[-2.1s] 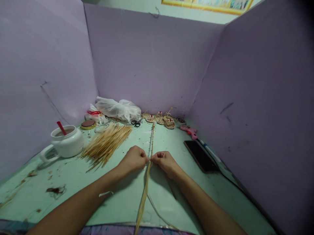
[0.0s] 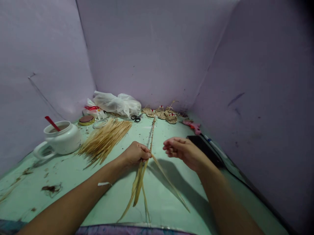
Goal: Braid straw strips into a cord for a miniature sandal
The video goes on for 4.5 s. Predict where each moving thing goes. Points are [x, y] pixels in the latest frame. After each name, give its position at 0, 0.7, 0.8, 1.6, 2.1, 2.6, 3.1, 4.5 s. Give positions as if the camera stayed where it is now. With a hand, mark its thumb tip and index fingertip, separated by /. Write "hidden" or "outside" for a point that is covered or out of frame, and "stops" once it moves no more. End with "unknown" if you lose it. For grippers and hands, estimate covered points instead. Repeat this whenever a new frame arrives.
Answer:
left hand: [152, 156]/[150, 159] [146, 160]/[146, 164] [147, 161]/[146, 166] [149, 158]/[151, 154] [149, 161]/[149, 164] unknown
right hand: [168, 148]/[166, 153] [152, 158]/[152, 162] [152, 159]/[152, 160] [150, 158]/[153, 158] [156, 160]/[152, 161] [152, 168]/[152, 173] [152, 155]/[152, 159] [150, 161]/[151, 163]

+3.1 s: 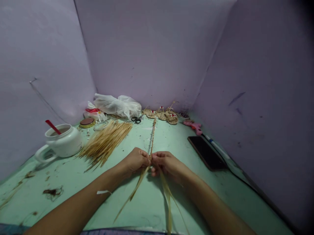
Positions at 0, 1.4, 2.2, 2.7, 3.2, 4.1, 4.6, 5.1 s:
left hand: [152, 163]/[149, 164] [151, 164]/[148, 169] [151, 168]/[148, 171] [152, 166]/[151, 169] [154, 165]/[148, 168] [151, 176]/[150, 178] [153, 162]/[153, 162] [151, 166]/[150, 167]
right hand: [152, 157]/[153, 161] [151, 163]/[152, 165] [157, 167]/[158, 171] [153, 182]/[156, 189] [152, 164]/[154, 167] [151, 166]/[151, 166] [150, 162]/[152, 164] [150, 163]/[152, 166]

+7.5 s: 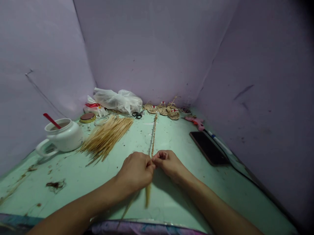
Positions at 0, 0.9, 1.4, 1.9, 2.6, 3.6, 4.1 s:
left hand: [152, 166]/[149, 173] [150, 163]/[148, 167] [150, 166]/[150, 170] [154, 163]/[151, 166] [151, 168]/[148, 175] [147, 167]/[147, 170] [149, 167]/[151, 170]
right hand: [153, 161]/[154, 163] [152, 163]/[152, 164] [155, 174]/[152, 180] [158, 151]/[158, 155] [154, 163]/[154, 165] [154, 166]/[152, 168] [154, 180]/[153, 186]

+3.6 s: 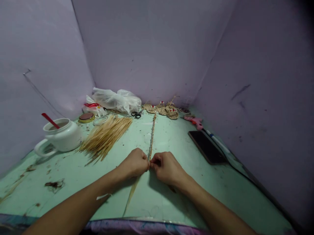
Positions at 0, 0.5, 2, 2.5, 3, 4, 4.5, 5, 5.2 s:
braided straw cord with loose ends: [151, 148] [153, 148] [154, 125] [157, 129] [157, 129] [155, 127] [147, 122] [143, 119] [144, 114]
right hand: [153, 165]/[151, 167] [154, 178]/[152, 184] [156, 108]/[155, 108] [160, 128]/[162, 129] [154, 131]/[154, 129] [169, 125]/[170, 126] [150, 151]/[146, 151] [167, 124]/[165, 130] [145, 119]/[144, 118]

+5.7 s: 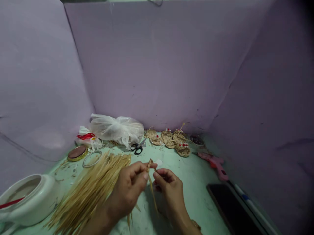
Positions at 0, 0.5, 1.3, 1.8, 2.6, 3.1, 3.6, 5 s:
braided straw cord with loose ends: [154, 170] [148, 173] [150, 185] [149, 179] [159, 177] [161, 165] [161, 160] [162, 158]
left hand: [149, 174]/[148, 181] [154, 201]/[156, 203] [147, 175]/[148, 178] [145, 171]/[146, 176] [154, 179]/[153, 184] [157, 158]/[159, 160] [158, 154]/[158, 153] [157, 155]/[158, 155]
right hand: [154, 171]/[156, 173] [151, 174]/[148, 177] [149, 185]/[152, 179] [148, 180]/[146, 183] [161, 176]/[162, 178] [163, 152]/[162, 154] [162, 149]/[160, 151] [162, 151]/[161, 146]

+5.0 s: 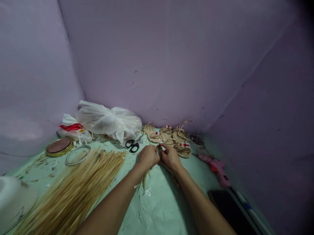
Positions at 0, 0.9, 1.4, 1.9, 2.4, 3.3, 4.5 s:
braided straw cord with loose ends: [160, 158] [160, 158] [161, 165] [161, 167] [161, 167] [164, 164] [153, 173]
left hand: [155, 154]/[156, 154] [156, 163]/[158, 164] [155, 162]/[156, 162] [152, 151]/[154, 152] [156, 155]/[158, 158] [151, 171]/[153, 173] [157, 175]/[155, 172]
right hand: [161, 150]/[159, 144] [162, 148]/[161, 146] [162, 148]/[158, 147] [161, 148]/[160, 147] [162, 147]/[162, 144] [169, 163]/[169, 164] [156, 169]/[154, 169]

